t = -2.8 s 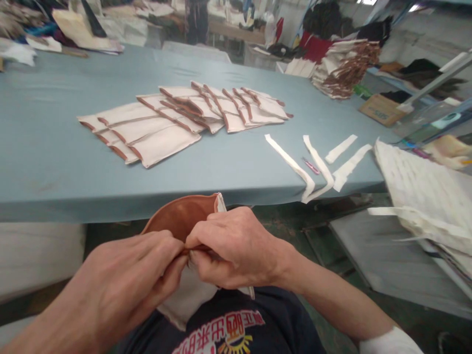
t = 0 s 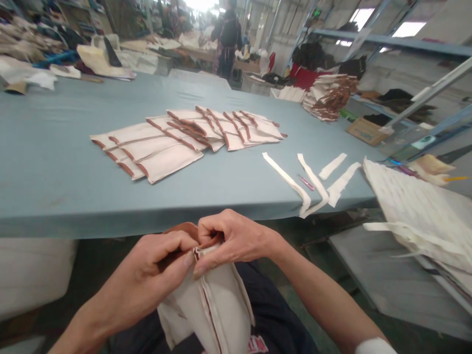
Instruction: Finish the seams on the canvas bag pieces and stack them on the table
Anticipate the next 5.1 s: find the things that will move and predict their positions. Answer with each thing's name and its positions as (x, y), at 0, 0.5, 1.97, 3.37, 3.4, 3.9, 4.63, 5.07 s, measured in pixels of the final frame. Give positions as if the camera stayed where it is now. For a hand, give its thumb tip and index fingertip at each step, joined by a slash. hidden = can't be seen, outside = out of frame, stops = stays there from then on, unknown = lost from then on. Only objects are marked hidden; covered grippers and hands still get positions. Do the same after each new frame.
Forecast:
canvas bag piece with brown lining: (205, 295) (215, 298) (197, 297) (158, 259) (161, 259) (177, 277) (188, 309) (189, 306)
right hand: (182, 296)/(216, 245) (187, 287)/(204, 260) (177, 292)/(200, 263) (165, 246)/(179, 239) (166, 246)/(179, 240) (198, 260)/(182, 254) (150, 305)/(173, 279) (167, 290)/(178, 282)

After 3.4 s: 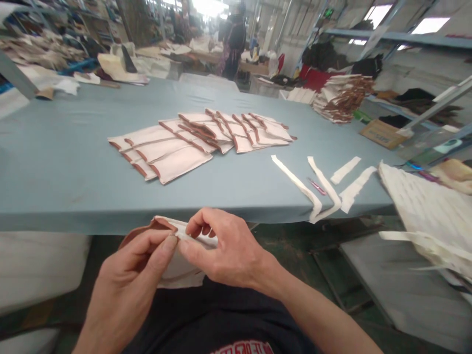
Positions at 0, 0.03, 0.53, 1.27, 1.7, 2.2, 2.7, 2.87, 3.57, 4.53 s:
canvas bag piece with brown lining: (173, 258) (176, 258) (189, 276) (200, 309) (202, 306) (199, 298) (204, 306) (204, 309) (206, 313) (206, 301)
left hand: (178, 238)/(180, 245) (178, 239)/(180, 246) (179, 241)/(180, 257) (169, 289)/(175, 293) (162, 292)/(175, 305) unknown
right hand: (180, 245)/(193, 239) (180, 245)/(193, 240) (209, 261)/(193, 254) (165, 301)/(186, 278) (180, 289)/(192, 282) (177, 291)/(188, 283) (182, 293)/(193, 285) (185, 293)/(198, 285) (194, 292)/(198, 290) (205, 292)/(213, 288)

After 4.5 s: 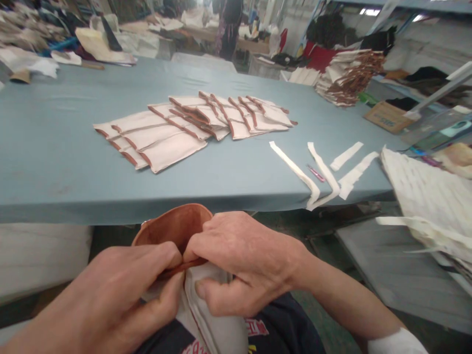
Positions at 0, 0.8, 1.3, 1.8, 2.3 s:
canvas bag piece with brown lining: (193, 290) (194, 276) (214, 272) (202, 276) (191, 262)
right hand: (192, 281)/(200, 277) (206, 273)/(226, 249) (186, 254)/(205, 232) (183, 257)/(193, 238) (172, 237)/(174, 220)

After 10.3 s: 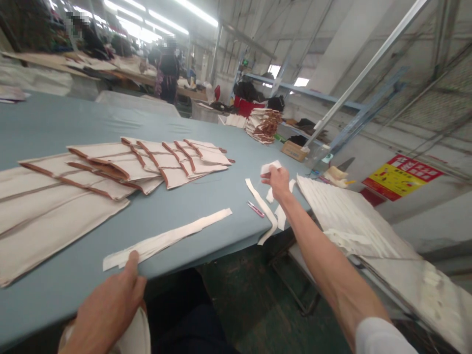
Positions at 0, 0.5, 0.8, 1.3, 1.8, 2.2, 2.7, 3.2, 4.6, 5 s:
canvas bag piece with brown lining: (136, 332) outside outside outside outside outside outside outside outside outside
bunch of long white strips: (168, 239) (153, 263) stops
single white fabric strip: (270, 169) (166, 214) (106, 303) outside outside outside outside outside outside outside
left hand: (137, 273)/(139, 258) (161, 306)/(174, 310) (170, 324)/(182, 284) outside outside outside outside outside outside outside
right hand: (263, 161)/(263, 163) (153, 206)/(160, 214) (96, 302)/(122, 285) outside outside outside outside outside outside outside

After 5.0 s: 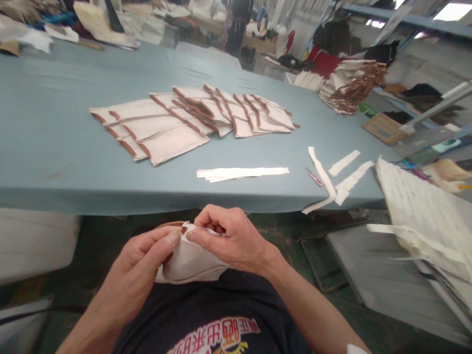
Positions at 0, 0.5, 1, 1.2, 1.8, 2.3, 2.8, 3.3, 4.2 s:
canvas bag piece with brown lining: (188, 258) (188, 253) (183, 252) (182, 252) (180, 249) (151, 245) (173, 249) (193, 275) (183, 283)
single white fabric strip: (190, 229) (190, 227) (186, 225) (184, 225) (179, 225) (180, 228) (183, 233) (190, 256) (199, 300)
left hand: (182, 232)/(197, 233) (179, 231)/(195, 234) (176, 231)/(191, 230) (184, 234)/(190, 232) (177, 232)/(184, 236) (173, 236)/(184, 232) (174, 240)/(184, 236) (184, 252)/(184, 265) (178, 255)/(179, 266)
right hand: (184, 235)/(199, 238) (186, 232)/(197, 237) (182, 230)/(192, 235) (181, 230)/(188, 235) (176, 229)/(185, 232) (178, 228)/(190, 238) (173, 230)/(197, 237) (184, 244)/(201, 257) (163, 278)/(184, 251)

